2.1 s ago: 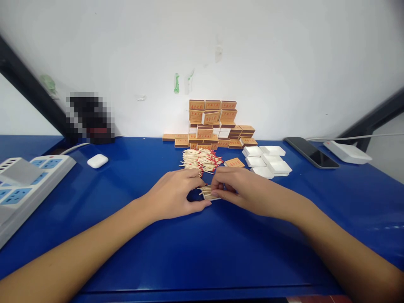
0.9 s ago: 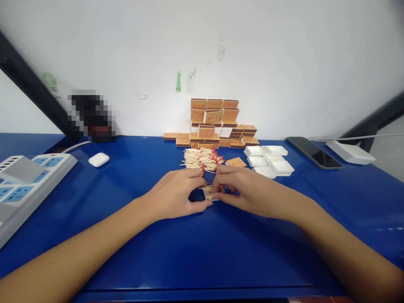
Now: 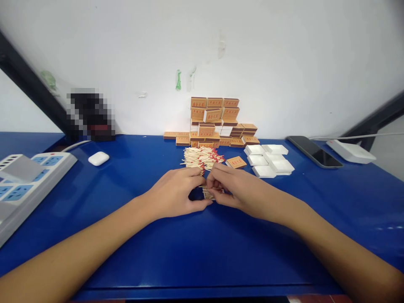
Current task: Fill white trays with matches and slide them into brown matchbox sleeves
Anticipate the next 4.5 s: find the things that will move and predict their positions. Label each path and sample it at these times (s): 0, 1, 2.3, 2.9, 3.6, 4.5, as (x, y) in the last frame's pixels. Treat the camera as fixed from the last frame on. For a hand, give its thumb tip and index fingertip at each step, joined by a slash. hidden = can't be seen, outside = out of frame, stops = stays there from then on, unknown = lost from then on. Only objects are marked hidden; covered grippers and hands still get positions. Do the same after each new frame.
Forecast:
right hand: (212, 193)/(215, 194) (215, 193)/(216, 197) (210, 195)/(214, 199) (214, 192)/(219, 195) (220, 192)/(224, 196) (223, 186)/(229, 191)

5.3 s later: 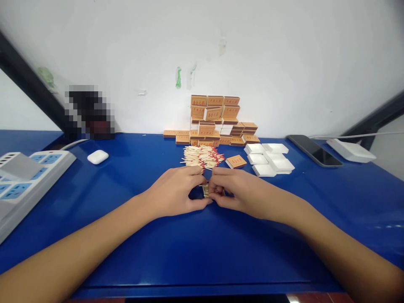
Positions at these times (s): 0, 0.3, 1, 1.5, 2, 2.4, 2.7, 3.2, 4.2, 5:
white tray of matches: (209, 191) (208, 192) (209, 192) (210, 194) (213, 194) (212, 194) (213, 193) (223, 208) (216, 198) (216, 198)
red-tipped match: hidden hidden hidden hidden hidden hidden hidden (217, 168) (216, 174) (214, 192)
left hand: (208, 198)/(203, 192) (210, 199)/(204, 191) (210, 201)/(201, 194) (211, 200)/(203, 192) (211, 201)/(205, 192) (211, 201)/(205, 191) (211, 201)/(206, 191) (217, 219)/(212, 203) (212, 209)/(205, 198) (212, 208)/(204, 197)
right hand: (215, 197)/(218, 201) (211, 195)/(216, 201) (212, 198)/(218, 202) (213, 194)/(219, 199) (216, 187)/(216, 191) (214, 191)/(215, 194) (215, 192)/(217, 194) (221, 166)/(229, 172) (221, 175)/(229, 180) (219, 189)/(223, 191)

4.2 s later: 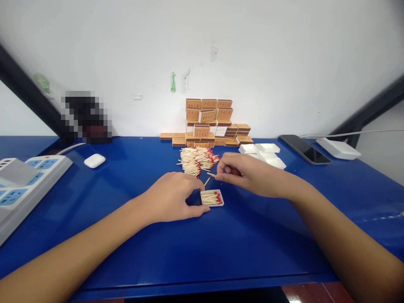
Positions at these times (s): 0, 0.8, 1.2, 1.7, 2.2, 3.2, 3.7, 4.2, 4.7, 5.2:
white tray of matches: (212, 198) (212, 198) (212, 199) (215, 205) (231, 231) (209, 190) stops
small bunch of matches: hidden hidden hidden (191, 173) (189, 179) (209, 186) (208, 188) hidden hidden hidden
red-tipped match: (212, 175) (211, 192) hidden hidden hidden hidden hidden hidden hidden hidden
red-tipped match: (207, 181) (207, 181) (209, 184) (212, 171) hidden hidden hidden hidden hidden hidden
left hand: (208, 208)/(202, 198) (208, 208)/(201, 197) (209, 209)/(203, 198) (210, 215)/(205, 203) (226, 246)/(213, 228) (206, 196)/(198, 191) (206, 198)/(200, 191) (206, 198)/(202, 189) (206, 198)/(195, 193) (205, 197)/(195, 194)
right hand: (216, 176)/(224, 180) (215, 189)/(218, 191) (213, 181)/(217, 186) (215, 171)/(216, 174) (185, 189)/(184, 182) (213, 178)/(218, 184) (216, 186)/(216, 187) (214, 182)/(218, 187) (214, 187)/(217, 189) (211, 188)/(211, 192)

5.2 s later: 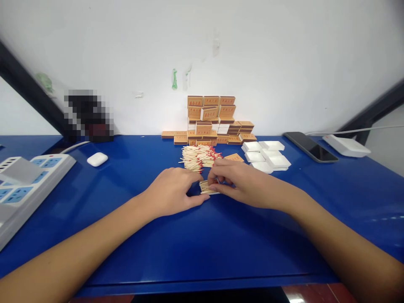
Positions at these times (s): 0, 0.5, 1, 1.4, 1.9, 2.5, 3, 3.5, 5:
right hand: (212, 186)/(213, 190) (214, 188)/(216, 192) (206, 183)/(211, 186) (217, 182)/(221, 185) (218, 182)/(223, 186) (212, 182)/(215, 188) (211, 184)/(215, 189) (219, 172)/(225, 172) (212, 188)/(208, 189)

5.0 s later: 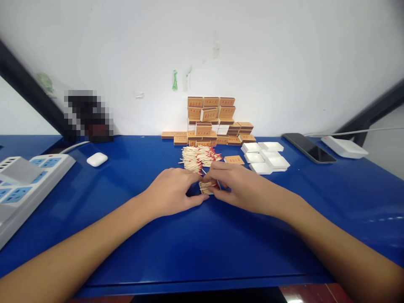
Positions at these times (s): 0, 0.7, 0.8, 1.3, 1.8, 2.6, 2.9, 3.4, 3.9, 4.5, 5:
pair of red-tipped matches: hidden hidden hidden (218, 173) (222, 169) (222, 170) (221, 170) (223, 170) (221, 172) (209, 185) hidden
right hand: (212, 188)/(207, 189) (209, 188)/(211, 190) (211, 186)/(213, 188) (221, 172)/(226, 175) (225, 166)/(229, 171) (227, 170)/(236, 175) (225, 172)/(233, 176) (228, 162)/(233, 168) (222, 170)/(223, 175) (208, 185)/(213, 189) (209, 189)/(214, 189)

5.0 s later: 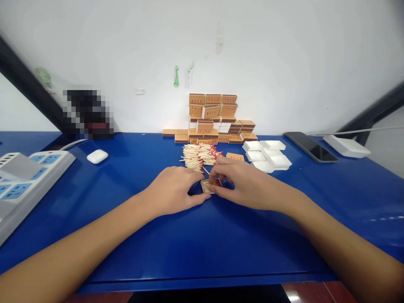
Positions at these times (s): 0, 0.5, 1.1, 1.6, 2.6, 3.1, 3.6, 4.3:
white tray of matches: (211, 186) (212, 186) (219, 195) (212, 185) stops
red-tipped match: (206, 170) (206, 170) (208, 169) (214, 183) hidden hidden hidden hidden
left hand: (207, 193)/(197, 190) (208, 193)/(199, 189) (213, 204)/(207, 196) (209, 194)/(199, 189) (209, 195)/(200, 189) (209, 195)/(200, 189) (210, 194)/(202, 188) (209, 195)/(198, 189)
right hand: (211, 187)/(215, 187) (212, 180)/(210, 183) (214, 171)/(215, 174) (221, 185)/(223, 187) (217, 187)/(217, 187) (216, 182)/(215, 189) (219, 186)/(218, 190) (216, 184)/(222, 187)

